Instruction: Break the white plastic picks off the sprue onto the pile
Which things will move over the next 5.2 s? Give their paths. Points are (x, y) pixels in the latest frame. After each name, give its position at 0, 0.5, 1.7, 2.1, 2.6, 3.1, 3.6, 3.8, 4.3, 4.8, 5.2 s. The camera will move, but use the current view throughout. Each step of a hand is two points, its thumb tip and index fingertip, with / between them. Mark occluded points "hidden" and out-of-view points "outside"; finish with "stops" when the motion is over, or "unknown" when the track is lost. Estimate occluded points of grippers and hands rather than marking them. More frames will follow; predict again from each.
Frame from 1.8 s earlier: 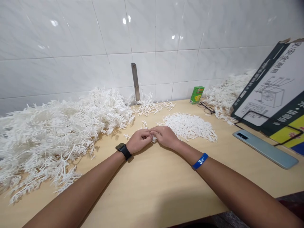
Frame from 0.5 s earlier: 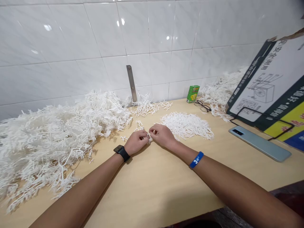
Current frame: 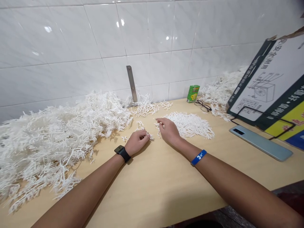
white plastic sprue with picks: (150, 136) (149, 134) (151, 134) (151, 134) (152, 133) (151, 130) (152, 130) (152, 130) (152, 131) (150, 133) (145, 131)
left hand: (149, 135)/(148, 142) (150, 133)/(148, 140) (149, 134)/(148, 140) (150, 134)/(150, 140) (150, 134)/(150, 140) (151, 132)/(150, 140) (152, 132)/(151, 140) (151, 133)/(150, 140) (151, 132)/(148, 141) (152, 134)/(151, 141) (147, 130)/(148, 136)
right hand: (160, 124)/(155, 122) (151, 131)/(150, 133) (152, 130)/(150, 129) (152, 131)/(152, 136) (154, 126)/(158, 133) (154, 124)/(157, 131) (155, 122)/(159, 130) (155, 123)/(159, 130) (154, 123)/(159, 131) (165, 116)/(166, 122) (162, 119)/(163, 124)

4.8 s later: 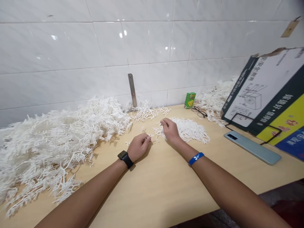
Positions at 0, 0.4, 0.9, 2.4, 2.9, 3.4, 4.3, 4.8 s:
left hand: (151, 138)/(151, 145) (147, 134)/(148, 140) (146, 133)/(147, 139) (147, 134)/(147, 141) (146, 134)/(148, 140) (147, 134)/(149, 139) (148, 136)/(147, 126) (149, 135)/(150, 138)
right hand: (164, 121)/(165, 127) (162, 124)/(162, 129) (163, 124)/(162, 126) (175, 117)/(174, 119) (178, 122)/(171, 122) (178, 124)/(171, 123) (151, 135)/(149, 134) (158, 128)/(156, 131)

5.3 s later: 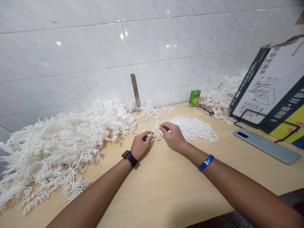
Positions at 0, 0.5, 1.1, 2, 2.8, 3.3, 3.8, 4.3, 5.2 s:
white plastic sprue with picks: (156, 132) (152, 136) (153, 136) (154, 139) (152, 136) (152, 139) (153, 140) (154, 142) (148, 135)
left hand: (153, 136)/(154, 136) (157, 138)/(157, 137) (152, 136)/(154, 138) (155, 140)/(156, 142) (153, 135)/(152, 138) (155, 138)/(155, 142) (154, 139)/(156, 141) (156, 139)/(155, 143) (148, 132)/(148, 135)
right hand: (161, 128)/(159, 131) (156, 134)/(154, 136) (158, 133)/(153, 133) (157, 141)/(159, 144) (155, 134)/(158, 135) (155, 142)/(158, 145) (154, 141)/(158, 146) (156, 142)/(161, 146) (161, 133)/(158, 132)

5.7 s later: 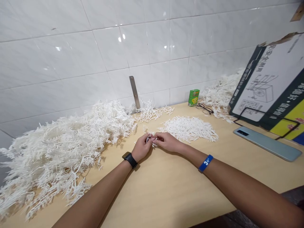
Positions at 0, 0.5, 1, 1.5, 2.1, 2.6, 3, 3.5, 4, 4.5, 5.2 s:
left hand: (154, 138)/(154, 141) (155, 138)/(154, 141) (154, 137)/(153, 139) (155, 140)/(156, 143) (155, 140)/(156, 144) (154, 137)/(153, 140) (155, 138)/(154, 141) (156, 140)/(155, 140) (156, 140)/(155, 139) (158, 141)/(155, 144) (159, 143)/(156, 145)
right hand: (154, 142)/(155, 144) (154, 141)/(158, 146) (154, 141)/(153, 141) (156, 143)/(160, 145) (156, 144)/(161, 147) (163, 128)/(170, 134) (153, 141)/(158, 145) (156, 139)/(157, 142) stops

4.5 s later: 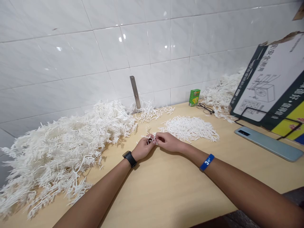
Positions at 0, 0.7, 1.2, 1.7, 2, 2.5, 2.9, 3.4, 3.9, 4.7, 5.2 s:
left hand: (158, 141)/(156, 144) (160, 143)/(157, 145) (159, 147)/(156, 150) (158, 143)/(155, 148) (157, 139)/(153, 148) (155, 138)/(153, 146) (157, 139)/(155, 146) (157, 141)/(156, 147) (154, 137)/(154, 145) (153, 134)/(153, 142) (137, 126)/(141, 131)
right hand: (156, 142)/(160, 143) (157, 140)/(159, 143) (159, 146)/(161, 147) (159, 141)/(162, 143) (161, 130)/(168, 135) (154, 142)/(156, 145) (155, 142)/(155, 147) (158, 141)/(160, 143) (161, 133)/(164, 137) (153, 140)/(158, 145) (166, 128)/(161, 128)

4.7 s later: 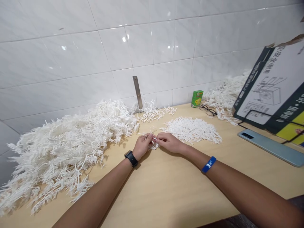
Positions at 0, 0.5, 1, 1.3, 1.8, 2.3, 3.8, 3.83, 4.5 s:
white plastic sprue with picks: (153, 144) (151, 141) (152, 143) (156, 138) (161, 132) (164, 131) (155, 135) (155, 135) (152, 136)
left hand: (155, 134)/(155, 142) (139, 126)/(143, 131) (136, 125)/(141, 131) (136, 125)/(140, 132) (140, 127)/(143, 132) (139, 129)/(130, 124) (152, 133)/(152, 136) (152, 133)/(152, 136) (153, 135)/(154, 134)
right hand: (155, 140)/(160, 146) (168, 128)/(164, 128) (160, 140)/(158, 141) (168, 132)/(165, 134) (173, 125)/(169, 126) (174, 124)/(171, 124) (163, 132)/(160, 132) (163, 131)/(160, 132) (155, 140)/(154, 137)

